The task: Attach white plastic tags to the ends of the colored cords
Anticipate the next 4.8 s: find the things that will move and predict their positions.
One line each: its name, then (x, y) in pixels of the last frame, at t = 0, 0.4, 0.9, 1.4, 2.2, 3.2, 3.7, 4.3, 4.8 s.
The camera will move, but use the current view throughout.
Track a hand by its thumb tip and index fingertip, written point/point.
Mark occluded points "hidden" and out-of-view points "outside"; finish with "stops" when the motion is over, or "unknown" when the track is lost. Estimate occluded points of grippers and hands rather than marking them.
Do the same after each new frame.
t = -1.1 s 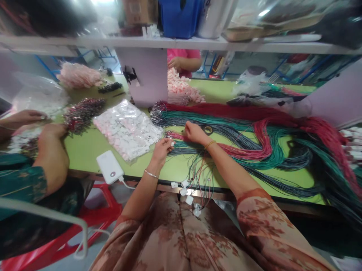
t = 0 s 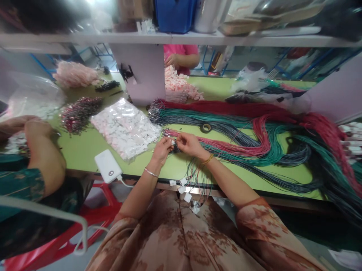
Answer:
black tape roll: (205, 127) (205, 127) (197, 135) (187, 144) (178, 150) (185, 139) (185, 158) (192, 157) (211, 131)
white plastic tag: (173, 142) (173, 143) (168, 145) (165, 144) (169, 146) hidden hidden hidden hidden
left hand: (173, 140)/(172, 140) (175, 141)/(174, 142) (179, 145)/(172, 146) (175, 141)/(173, 143) (179, 145)/(176, 146) (183, 145)/(179, 146) (184, 153)/(183, 156) (192, 155)/(188, 157) (200, 169)/(199, 169)
right hand: (178, 144)/(179, 144) (178, 144)/(178, 146) (197, 132)/(196, 132) (193, 142)/(191, 144) (182, 154)/(184, 154) (183, 142)/(189, 136) (187, 156)/(186, 162) (189, 162)/(192, 166) (208, 134)/(206, 128)

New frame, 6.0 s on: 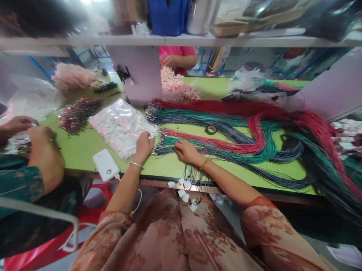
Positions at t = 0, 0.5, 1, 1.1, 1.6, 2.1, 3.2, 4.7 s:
white plastic tag: (150, 136) (150, 131) (151, 132) (151, 133) (163, 137) (166, 139) (165, 150) (170, 141)
left hand: (153, 139)/(152, 138) (148, 128)/(150, 128) (149, 131)/(149, 130) (150, 132)/(150, 131) (161, 135)/(162, 134) (165, 136)/(167, 136) (168, 147)/(167, 147) (170, 139)/(169, 140)
right hand: (176, 150)/(176, 151) (175, 149)/(175, 148) (173, 147)/(173, 148) (173, 145)/(173, 147) (168, 140)/(169, 141) (170, 141)/(171, 143) (172, 144)/(173, 145) (172, 144)/(174, 146)

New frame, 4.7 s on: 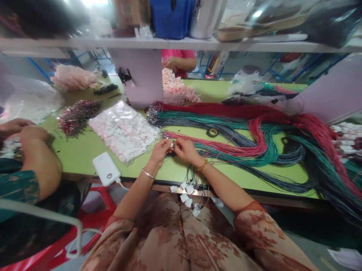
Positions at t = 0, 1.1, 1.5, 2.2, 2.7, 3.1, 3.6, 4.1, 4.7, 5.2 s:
white plastic tag: hidden hidden hidden hidden hidden hidden (166, 138) (170, 142) (170, 143) (164, 149)
left hand: (173, 143)/(172, 143) (170, 142)/(169, 142) (171, 141)/(169, 142) (182, 152)/(181, 152) (190, 168)/(191, 167) (151, 145)/(151, 142) (166, 137)/(162, 136) (170, 141)/(169, 139) (171, 142)/(168, 142) (165, 148)/(164, 147)
right hand: (174, 147)/(176, 150) (175, 143)/(180, 147) (176, 144)/(180, 148) (177, 143)/(180, 148) (165, 163)/(166, 164) (169, 148)/(170, 150) (174, 142)/(176, 144) (176, 144)/(177, 146) (170, 145)/(174, 149) (176, 144)/(176, 146)

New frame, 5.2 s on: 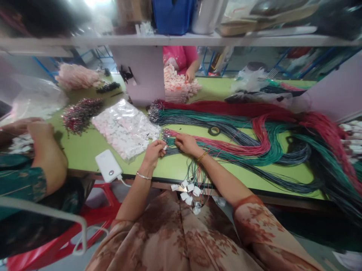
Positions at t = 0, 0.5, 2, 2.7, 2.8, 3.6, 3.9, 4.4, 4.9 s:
white plastic tag: (165, 148) (169, 144) (173, 146) (172, 145) (172, 146) (172, 143) (172, 144) stops
left hand: (166, 146)/(165, 145) (170, 139)/(168, 142) (173, 141)/(172, 143) (173, 141)/(171, 143) (173, 142)/(172, 143) (173, 139)/(172, 142) (172, 140)/(171, 142) (172, 140)/(172, 141) (175, 140)/(176, 144)
right hand: (177, 143)/(177, 144) (187, 132)/(189, 134) (176, 146)/(179, 147) (173, 146)/(178, 150) (173, 147)/(178, 151) (183, 128)/(182, 129) (168, 128)/(168, 129) (180, 144)/(182, 146) (179, 148)/(180, 151)

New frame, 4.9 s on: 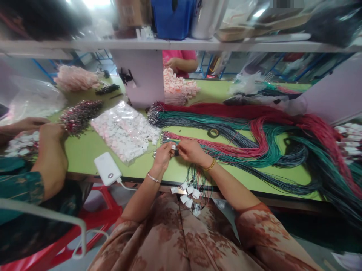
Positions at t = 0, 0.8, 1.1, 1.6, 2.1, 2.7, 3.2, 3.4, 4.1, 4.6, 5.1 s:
white plastic tag: hidden hidden hidden (151, 140) (149, 131) (164, 139) (169, 143) (169, 141) (165, 144) (164, 140) (165, 141)
left hand: (174, 142)/(175, 146) (212, 190)/(213, 189) (185, 157)/(184, 155) (153, 142)/(153, 138) (149, 131)/(148, 129) (162, 137)/(162, 137) (169, 140)/(168, 140) (170, 139)/(168, 140) (166, 143)/(165, 144) (164, 139)/(162, 139) (165, 139)/(162, 139)
right hand: (179, 150)/(179, 152) (179, 145)/(180, 148) (175, 155)/(175, 155) (176, 154)/(176, 153) (179, 145)/(181, 146) (170, 142)/(172, 144) (173, 144)/(175, 147) (172, 144)/(174, 147) (179, 141)/(179, 143) (168, 138)/(170, 140) (173, 142)/(175, 144)

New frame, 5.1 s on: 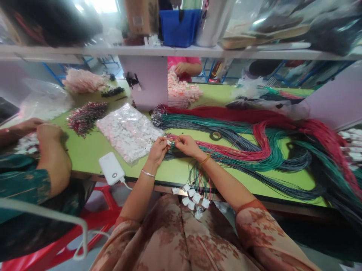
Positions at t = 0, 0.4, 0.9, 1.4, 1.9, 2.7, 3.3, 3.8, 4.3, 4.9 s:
black tape roll: (215, 135) (215, 135) (215, 135) (215, 135) (215, 135) (215, 135) (215, 135) (213, 136) (191, 149) (186, 151)
white plastic tag: (169, 142) (171, 143) (171, 144) (171, 143) (171, 143) (174, 146) (171, 151) (185, 154) hidden hidden
left hand: (169, 141)/(166, 141) (173, 142)/(170, 141) (172, 142)/(169, 142) (172, 141)/(169, 142) (171, 141)/(169, 141) (176, 143)/(173, 145) (175, 142)/(171, 145) (188, 154)/(185, 159) (182, 149)/(182, 153) (182, 150)/(183, 153)
right hand: (176, 144)/(179, 146) (174, 144)/(177, 147) (180, 137)/(181, 139) (178, 132)/(178, 134) (177, 143)/(178, 144) (179, 147)/(181, 150) (184, 153)/(184, 149) (207, 139)/(206, 140) (195, 151)/(197, 153) (183, 154)/(187, 157)

